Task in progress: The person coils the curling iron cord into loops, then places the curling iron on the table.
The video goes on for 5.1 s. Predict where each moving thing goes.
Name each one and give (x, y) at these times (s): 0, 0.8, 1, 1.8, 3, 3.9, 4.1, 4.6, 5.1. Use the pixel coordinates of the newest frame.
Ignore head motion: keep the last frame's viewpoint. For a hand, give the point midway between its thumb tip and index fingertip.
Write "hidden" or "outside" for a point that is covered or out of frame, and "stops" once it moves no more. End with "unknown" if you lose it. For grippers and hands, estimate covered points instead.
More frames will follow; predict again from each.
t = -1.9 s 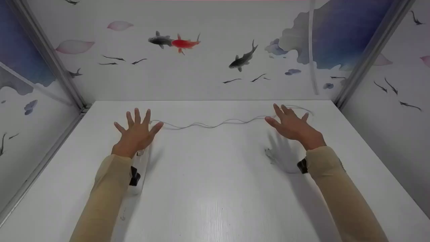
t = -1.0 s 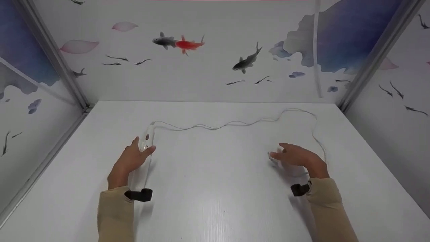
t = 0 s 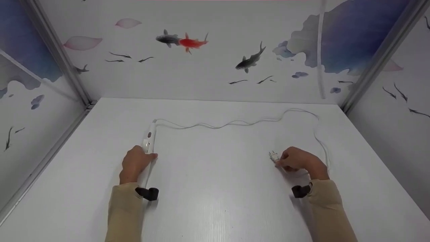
white curling iron with cord: (146, 153) (153, 139) (156, 137) (172, 140) (181, 137) (201, 155) (195, 148) (193, 142) (201, 154)
left hand: (155, 156) (163, 142) (166, 138) (186, 141) (193, 137) (208, 159) (204, 151) (202, 142) (212, 155)
right hand: (282, 167) (278, 157) (273, 149) (249, 108) (232, 150) (240, 137) (237, 138) (233, 151) (239, 153)

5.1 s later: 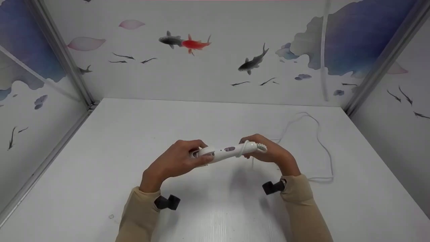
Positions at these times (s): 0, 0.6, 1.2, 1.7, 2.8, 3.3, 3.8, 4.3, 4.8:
white curling iron with cord: (203, 156) (205, 164) (200, 149) (197, 143) (209, 165) (203, 152) (196, 138) (207, 153) (208, 164)
left hand: (214, 157) (215, 168) (208, 151) (205, 143) (217, 167) (211, 153) (205, 136) (217, 154) (216, 167)
right hand: (241, 156) (242, 150) (233, 146) (233, 147) (247, 152) (236, 147) (234, 142) (240, 152) (244, 151)

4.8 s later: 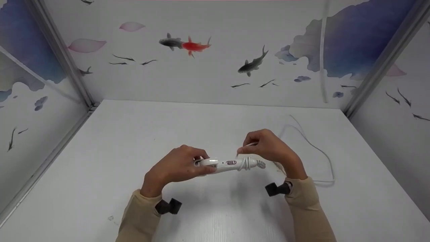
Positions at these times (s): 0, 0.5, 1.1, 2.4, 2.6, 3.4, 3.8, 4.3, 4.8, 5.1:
white curling iron with cord: (208, 165) (204, 158) (198, 142) (207, 164) (205, 159) (200, 140) (205, 148) (208, 159) (209, 164) (203, 150)
left hand: (216, 168) (212, 160) (205, 143) (214, 167) (213, 161) (209, 141) (215, 150) (217, 162) (216, 167) (211, 152)
right hand: (243, 152) (238, 146) (236, 142) (241, 150) (239, 147) (234, 144) (241, 142) (246, 144) (241, 150) (238, 145)

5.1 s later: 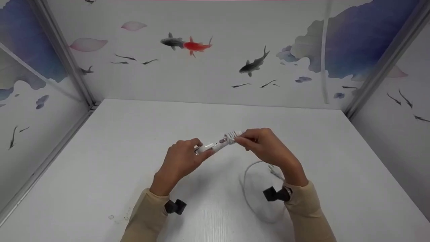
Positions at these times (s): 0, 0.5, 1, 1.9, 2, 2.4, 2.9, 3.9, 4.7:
white curling iron with cord: (204, 150) (202, 140) (208, 166) (203, 144) (204, 147) (199, 141) (199, 140) (206, 147) (210, 160)
left hand: (212, 152) (211, 140) (217, 169) (210, 146) (212, 148) (207, 142) (207, 140) (214, 151) (219, 162)
right hand: (239, 145) (236, 147) (246, 151) (232, 142) (232, 141) (232, 141) (237, 151) (236, 145) (244, 150)

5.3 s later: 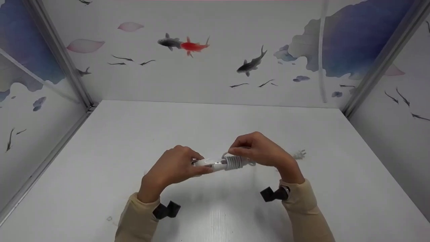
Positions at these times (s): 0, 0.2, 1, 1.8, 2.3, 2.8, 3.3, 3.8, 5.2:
white curling iron with cord: (204, 165) (200, 150) (208, 151) (202, 152) (204, 140) (213, 177) (207, 173) (199, 141) (207, 179)
left hand: (212, 169) (209, 153) (219, 151) (211, 154) (211, 139) (223, 180) (212, 176) (206, 143) (214, 183)
right hand: (232, 154) (230, 145) (237, 149) (232, 146) (236, 145) (244, 164) (234, 166) (231, 151) (238, 164)

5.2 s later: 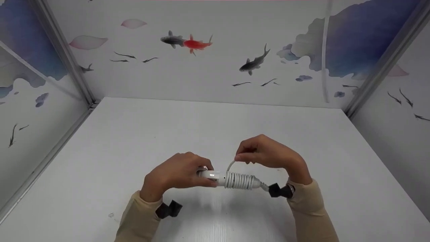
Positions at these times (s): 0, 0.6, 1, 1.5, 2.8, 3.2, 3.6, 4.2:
white curling iron with cord: (209, 177) (207, 153) (205, 143) (208, 145) (204, 168) (204, 165) stops
left hand: (216, 181) (213, 155) (213, 141) (217, 139) (214, 171) (212, 168) (211, 165) (208, 161)
right hand: (240, 162) (230, 152) (232, 146) (232, 147) (231, 160) (227, 156) stops

